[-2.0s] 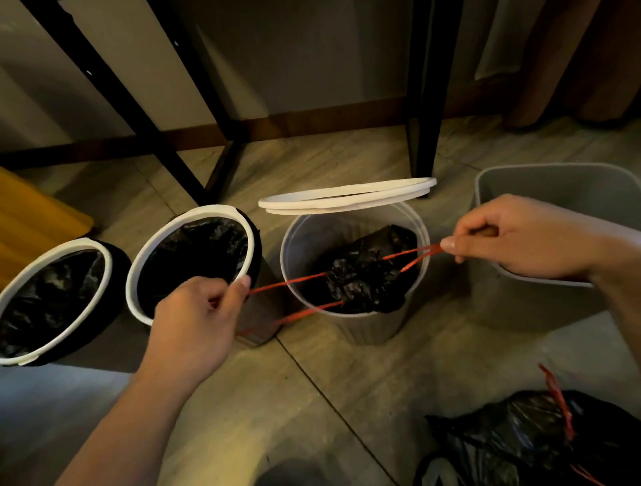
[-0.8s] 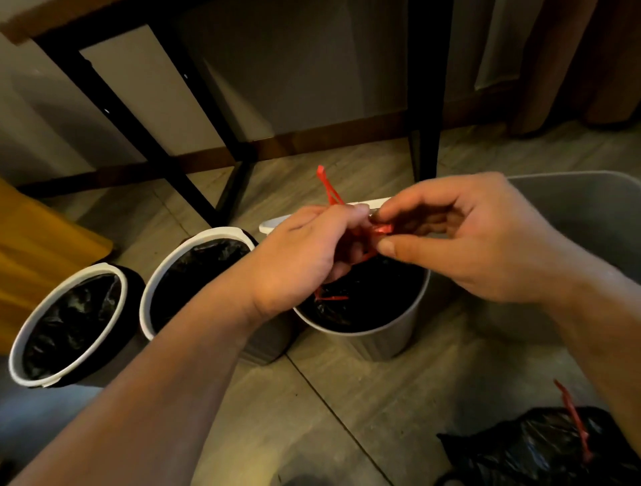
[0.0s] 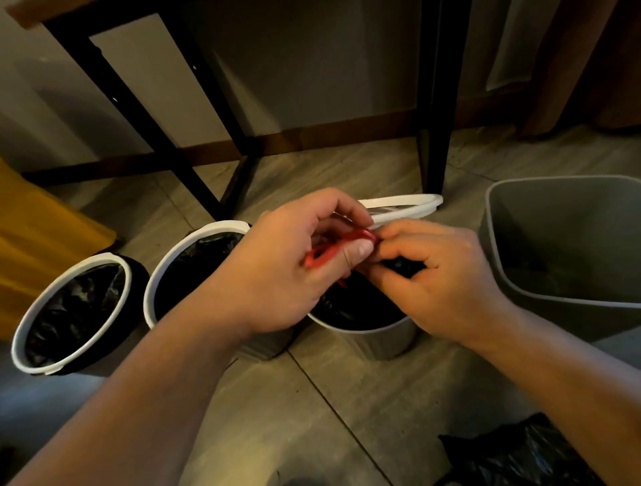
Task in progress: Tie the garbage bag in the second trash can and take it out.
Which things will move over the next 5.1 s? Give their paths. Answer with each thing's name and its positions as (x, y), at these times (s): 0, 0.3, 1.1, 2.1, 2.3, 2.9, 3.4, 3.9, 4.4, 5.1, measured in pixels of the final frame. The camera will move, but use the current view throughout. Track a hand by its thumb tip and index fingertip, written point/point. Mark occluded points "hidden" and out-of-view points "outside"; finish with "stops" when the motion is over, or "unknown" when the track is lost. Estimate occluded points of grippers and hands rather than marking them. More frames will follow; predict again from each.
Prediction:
black garbage bag with red drawstring: (356, 301) (364, 307) (374, 297) (373, 288) (371, 284) (371, 295) (370, 283) (340, 259) (243, 207) (372, 458)
white trash can rim ring: (381, 208) (381, 208) (381, 208) (381, 208) (381, 208) (381, 208) (335, 215) (342, 187) (377, 159) (343, 189)
left hand: (364, 247)/(369, 230) (359, 280)/(363, 268) (340, 273)/(343, 255) (277, 318)/(279, 321) (260, 298)/(264, 300) (350, 312)/(345, 304) (319, 306)/(309, 288) (287, 232)/(276, 212) (116, 76)/(116, 40) (355, 408)/(363, 393)
right hand: (365, 266)/(363, 257) (363, 263)/(356, 230) (387, 239)/(382, 225) (484, 224)/(505, 205) (487, 199)/(504, 182) (365, 243)/(337, 226) (406, 230)/(388, 228) (386, 185)/(378, 181) (387, 160)/(381, 146) (373, 179)/(375, 175)

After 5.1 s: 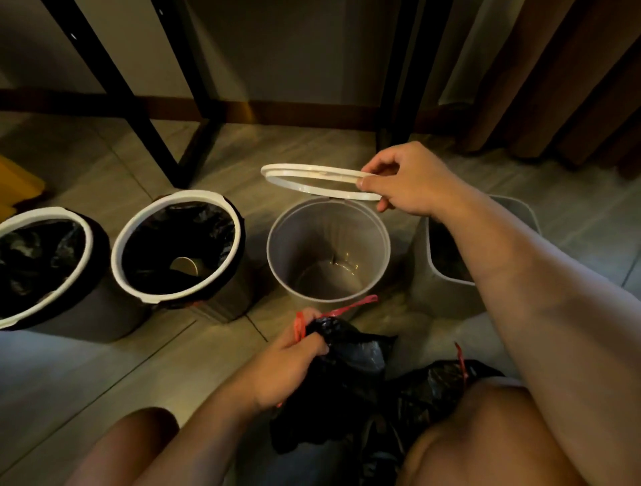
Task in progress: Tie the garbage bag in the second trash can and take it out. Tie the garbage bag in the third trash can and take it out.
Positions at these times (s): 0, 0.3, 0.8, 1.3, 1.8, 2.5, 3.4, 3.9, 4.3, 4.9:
black garbage bag with red drawstring: (330, 386) (342, 379) (354, 357) (279, 383) stops
white trash can rim ring: (322, 181) (325, 184) (325, 218) (334, 205) stops
white trash can rim ring: (176, 246) (176, 246) (176, 246) (176, 246) (162, 248) (159, 251) (156, 254) (140, 248) (121, 247) (144, 150)
left hand: (327, 349)/(332, 340) (329, 343)/(321, 357) (342, 349)/(316, 329) (167, 307)/(180, 311) (125, 299)/(138, 300) (129, 289)/(132, 293) (146, 304)/(141, 299) (148, 303)/(140, 298) (134, 306)/(119, 291) (123, 301)/(124, 283)
right hand: (355, 183)/(356, 179) (359, 187)/(358, 179) (343, 252)/(347, 239) (137, 222)/(153, 220) (165, 314)/(168, 294) (143, 306)/(153, 296) (140, 307)/(155, 303) (129, 292)/(142, 283) (140, 282)/(121, 256) (173, 131)/(194, 101)

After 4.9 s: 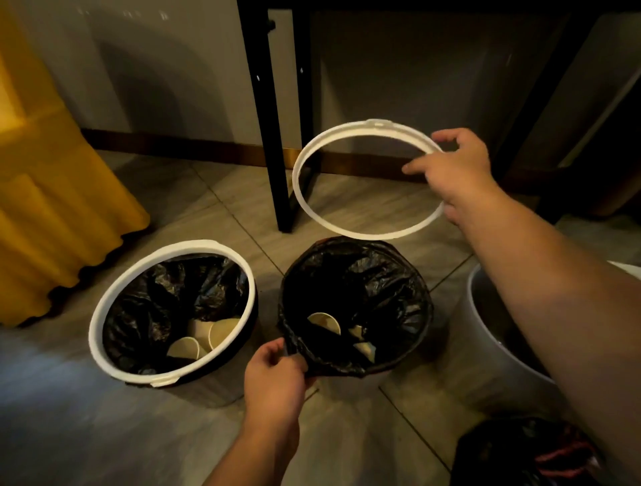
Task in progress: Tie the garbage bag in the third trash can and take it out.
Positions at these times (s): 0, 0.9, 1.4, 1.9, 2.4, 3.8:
black garbage bag with red drawstring: (355, 306) (359, 305) (362, 305) (359, 301) (353, 321) (384, 327)
white trash can rim ring: (371, 179) (381, 178) (387, 256) stops
left hand: (306, 362)/(304, 338) (303, 325)/(298, 328) (305, 288)/(313, 279) (306, 293)/(295, 267) (305, 298)/(283, 293) (356, 312)/(340, 277)
right hand: (402, 162)/(428, 132) (427, 194)/(435, 170) (393, 248)/(390, 248) (402, 240)/(393, 236) (419, 288)/(419, 272) (370, 405)/(368, 387)

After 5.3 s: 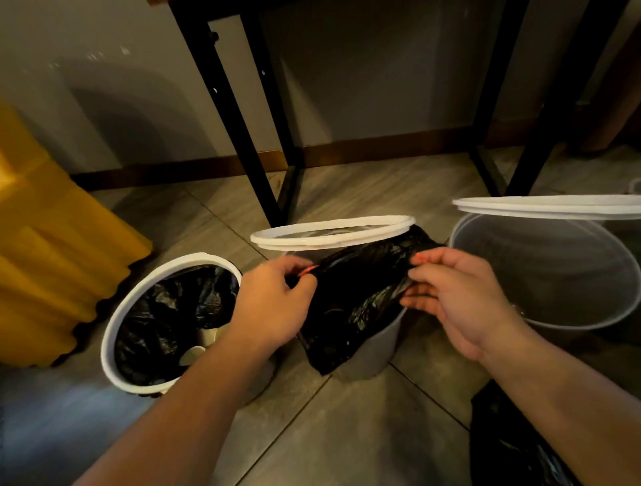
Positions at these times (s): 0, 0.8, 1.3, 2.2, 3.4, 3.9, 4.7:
black garbage bag with red drawstring: (359, 296) (372, 293) (365, 311) (316, 307) (323, 320) (333, 320) (337, 311)
left hand: (310, 273)/(317, 271) (358, 280)/(359, 273) (355, 293)/(352, 282) (298, 219)/(303, 214) (314, 250)/(316, 232) (319, 279)/(321, 243) (230, 278)/(225, 255)
right hand: (411, 271)/(409, 265) (361, 316)/(350, 294) (365, 328)/(369, 273) (307, 295)/(319, 296) (322, 284)/(327, 249) (339, 280)/(330, 265) (421, 244)/(415, 240)

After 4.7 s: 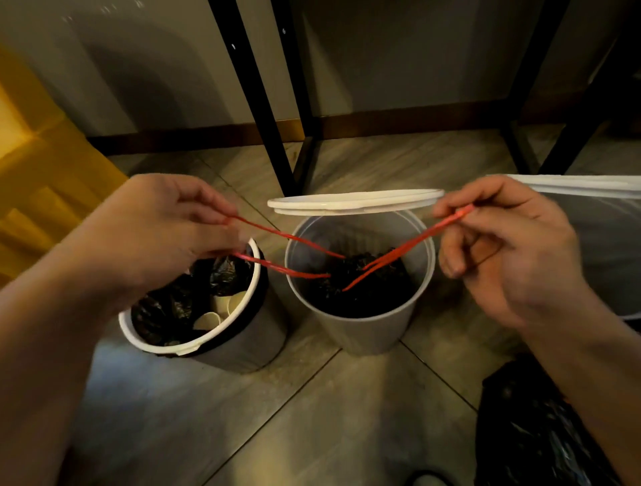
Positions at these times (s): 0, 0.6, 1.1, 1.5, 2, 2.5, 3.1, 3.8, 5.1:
black garbage bag with red drawstring: (359, 284) (361, 285) (367, 285) (368, 288) (357, 287) (348, 296) (351, 292) (358, 284) (373, 287)
left hand: (248, 243)/(243, 219) (201, 159)/(232, 236) (363, 228)/(379, 197) (363, 213)/(383, 244) (329, 196)/(345, 213) (366, 260)/(359, 249) (334, 269)/(338, 260) (278, 283)/(276, 287) (361, 305)/(350, 260)
right hand: (455, 217)/(452, 211) (455, 211)/(512, 221) (430, 209)/(449, 177) (388, 237)/(383, 202) (389, 256)/(394, 242) (354, 265)/(369, 250) (363, 247)/(351, 234) (477, 237)/(477, 232) (403, 263)/(415, 246)

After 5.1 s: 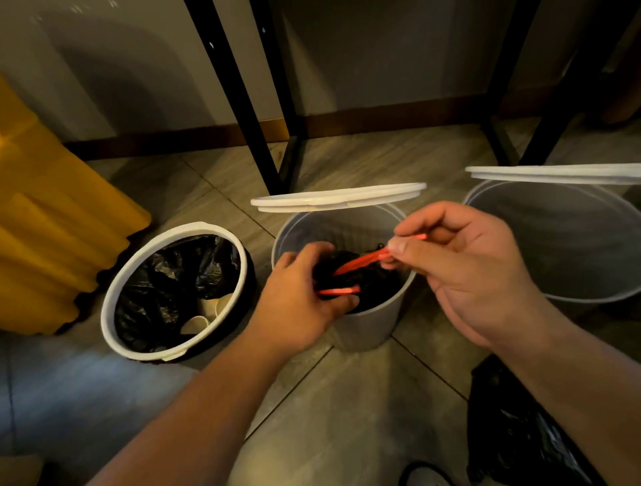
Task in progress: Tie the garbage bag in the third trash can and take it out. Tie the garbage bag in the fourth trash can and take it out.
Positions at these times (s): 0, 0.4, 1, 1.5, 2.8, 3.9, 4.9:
black garbage bag with red drawstring: (359, 281) (355, 270) (340, 181) hidden (380, 392) (259, 423) (259, 423)
white trash can rim ring: (174, 292) (174, 292) (174, 292) (174, 292) (174, 292) (109, 308) (50, 304)
left hand: (348, 300)/(337, 256) (301, 262)/(320, 228) (304, 136)/(273, 58) (272, 140)/(261, 74) (362, 353)/(346, 340) (127, 360)/(138, 367) (139, 353)/(146, 351)
right hand: (387, 255)/(397, 237) (414, 254)/(413, 260) (410, 266)/(407, 260) (403, 263)/(402, 259) (407, 268)/(410, 276) (161, 366)/(166, 355) (100, 338)/(98, 315)

